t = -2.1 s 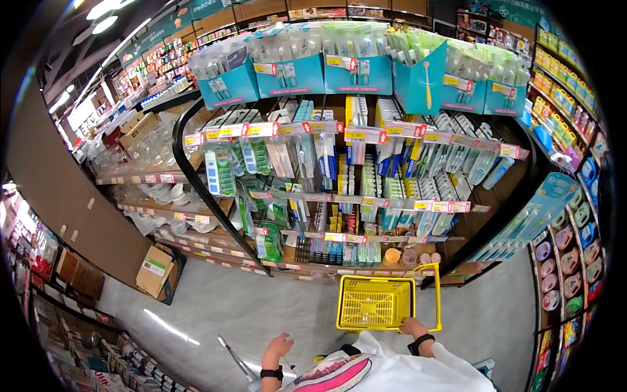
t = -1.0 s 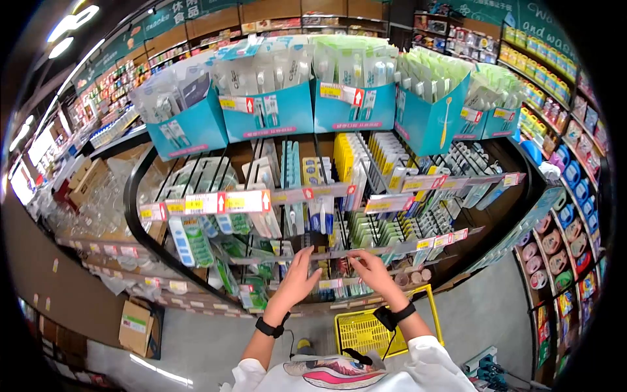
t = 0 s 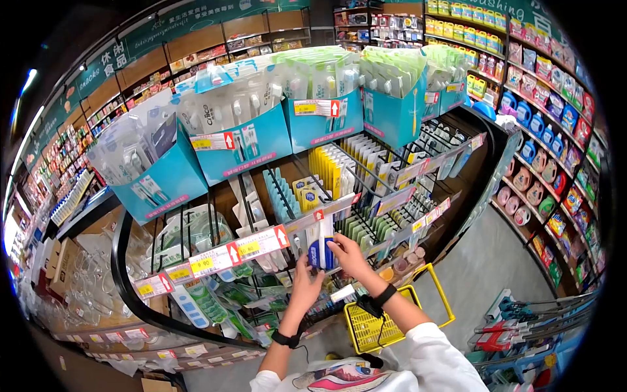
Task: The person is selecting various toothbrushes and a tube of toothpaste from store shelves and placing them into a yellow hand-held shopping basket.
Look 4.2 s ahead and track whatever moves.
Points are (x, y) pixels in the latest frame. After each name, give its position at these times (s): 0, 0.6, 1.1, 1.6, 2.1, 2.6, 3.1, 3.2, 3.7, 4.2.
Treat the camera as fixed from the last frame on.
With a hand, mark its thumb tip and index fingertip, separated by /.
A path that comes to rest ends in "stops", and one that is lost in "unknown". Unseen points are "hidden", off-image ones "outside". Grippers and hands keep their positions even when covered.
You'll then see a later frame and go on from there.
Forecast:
blue, white and yellow toothbrush pack: (320, 243) (332, 253) (332, 254) (325, 236) (332, 241) (346, 281) (398, 284) (414, 284) (452, 288) (453, 285)
left hand: (323, 270)/(304, 251) (330, 282)/(324, 268) (332, 285)/(326, 270) (322, 256)/(317, 248) (327, 261)/(326, 254) (342, 289)/(344, 290) (394, 294)/(393, 292) (413, 294)/(411, 290) (453, 316)/(451, 297) (462, 312)/(459, 295)
right hand: (329, 241)/(331, 242) (343, 245)/(342, 248) (345, 244)/(340, 247) (336, 236)/(334, 234) (346, 251)/(343, 246) (360, 294)/(357, 292) (401, 302)/(393, 294) (415, 301)/(406, 293) (449, 304)/(436, 297) (457, 294)/(445, 292)

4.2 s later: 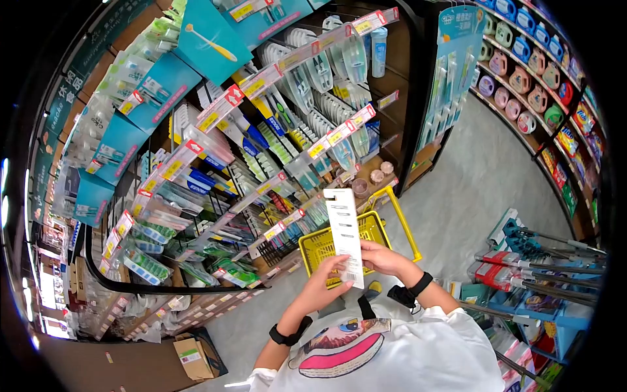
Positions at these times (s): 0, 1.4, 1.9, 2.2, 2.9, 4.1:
blue, white and yellow toothbrush pack: (345, 237) (328, 246) (327, 251) (346, 257) (342, 253) (338, 286)
left hand: (349, 281)/(348, 255) (330, 266)/(332, 257) (322, 263)/(326, 258) (339, 269)/(344, 270) (338, 277)/(344, 274) (325, 285)/(327, 285)
right hand: (353, 250)/(340, 244) (343, 272)/(332, 244) (360, 266)/(349, 254) (354, 288)/(343, 273) (347, 274)/(348, 262) (336, 282)/(334, 279)

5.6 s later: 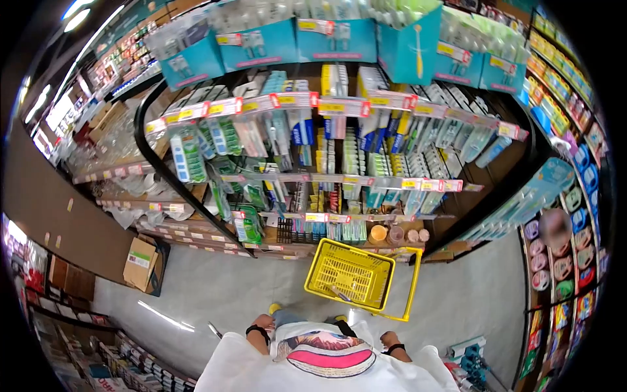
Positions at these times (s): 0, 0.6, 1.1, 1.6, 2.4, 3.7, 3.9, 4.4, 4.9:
left hand: (275, 317)/(274, 319) (216, 315)/(218, 316) (189, 321)/(192, 323) (182, 207)/(182, 200) (180, 181)/(174, 169) (174, 179)/(183, 180) (175, 180)/(184, 181) (177, 186)/(181, 189) (175, 184)/(179, 187)
right hand: (379, 336)/(380, 338) (322, 328)/(324, 329) (296, 301)/(298, 304) (218, 189)/(220, 187) (197, 166)/(200, 167) (199, 179)/(201, 179) (194, 178)/(197, 177) (191, 178)/(208, 171) (177, 180)/(203, 171)

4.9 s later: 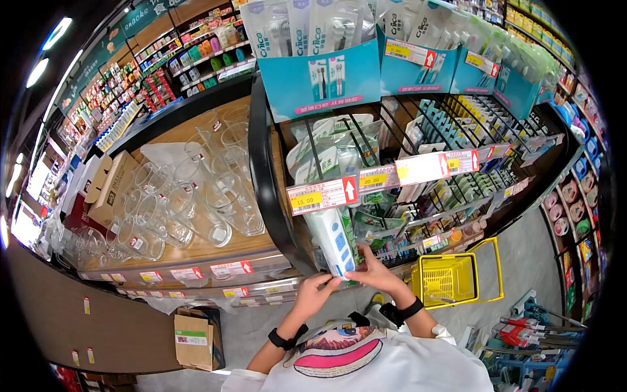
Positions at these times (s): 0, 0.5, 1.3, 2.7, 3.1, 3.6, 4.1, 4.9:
pink and white twin toothbrush pack: hidden hidden hidden (418, 200) (436, 210) (443, 247) (433, 314) (439, 318)
left hand: (338, 279)/(336, 278) (329, 276)/(331, 277) (369, 281)/(369, 276) (415, 229)/(413, 226) (441, 238)/(439, 234) (447, 282)/(442, 271) (442, 336)/(441, 327) (445, 330)/(444, 320)
right hand: (347, 274)/(355, 244) (347, 272)/(359, 245) (406, 258)/(405, 253) (438, 223)/(436, 219) (452, 229)/(448, 223) (462, 276)/(461, 272) (450, 331)/(449, 321) (461, 326)/(458, 318)

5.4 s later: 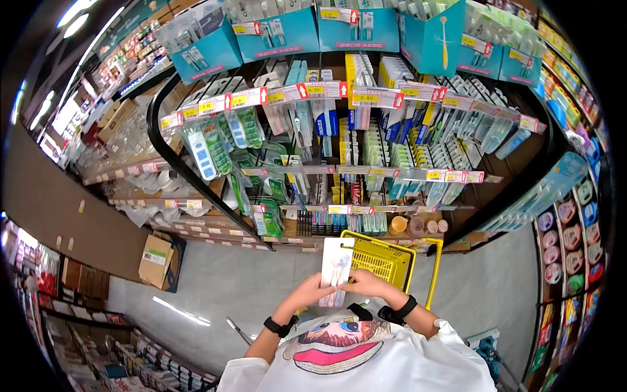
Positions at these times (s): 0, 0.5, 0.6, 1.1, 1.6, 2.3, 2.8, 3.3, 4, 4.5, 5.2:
pink and white twin toothbrush pack: (335, 271) (372, 258) (378, 255) (380, 251) (379, 259) (368, 294) (360, 303) (371, 278) stops
left hand: (335, 287)/(336, 277) (375, 290)/(379, 282) (381, 288)/(384, 279) (392, 285)/(394, 278) (390, 284)/(389, 278) (375, 292)/(373, 296) (363, 307)/(360, 307) (351, 300)/(350, 302) (310, 334)/(311, 336) (301, 322)/(302, 323) (243, 304)/(244, 305)
right hand: (340, 286)/(337, 275) (391, 266)/(386, 260) (399, 267)/(394, 256) (405, 273)/(402, 260) (403, 281)/(400, 263) (380, 293)/(379, 287) (370, 305)/(370, 298) (384, 307)/(386, 301) (412, 324)/(412, 325) (398, 311)/(400, 310) (317, 290)/(318, 287)

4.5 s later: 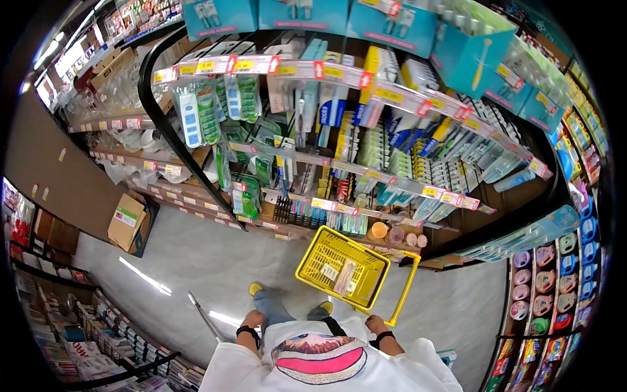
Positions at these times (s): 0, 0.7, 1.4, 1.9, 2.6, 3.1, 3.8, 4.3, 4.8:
bunch of white toothbrush packs: hidden hidden hidden hidden hidden (260, 217) (208, 265) (200, 270) (225, 221)
left hand: (264, 313)/(264, 314) (206, 283)/(207, 284) (241, 258)/(243, 259) (257, 228)/(259, 228) (275, 223)/(273, 220) (268, 233)/(274, 236) (208, 273)/(200, 249) (201, 296)/(211, 290) (226, 245)/(235, 237)
right hand: (365, 319)/(367, 318) (285, 283)/(287, 280) (275, 235)/(277, 234) (274, 212)/(276, 210) (265, 213)/(269, 210) (264, 219)/(265, 217) (216, 264)/(215, 261) (187, 252)/(184, 248) (246, 201)/(248, 199)

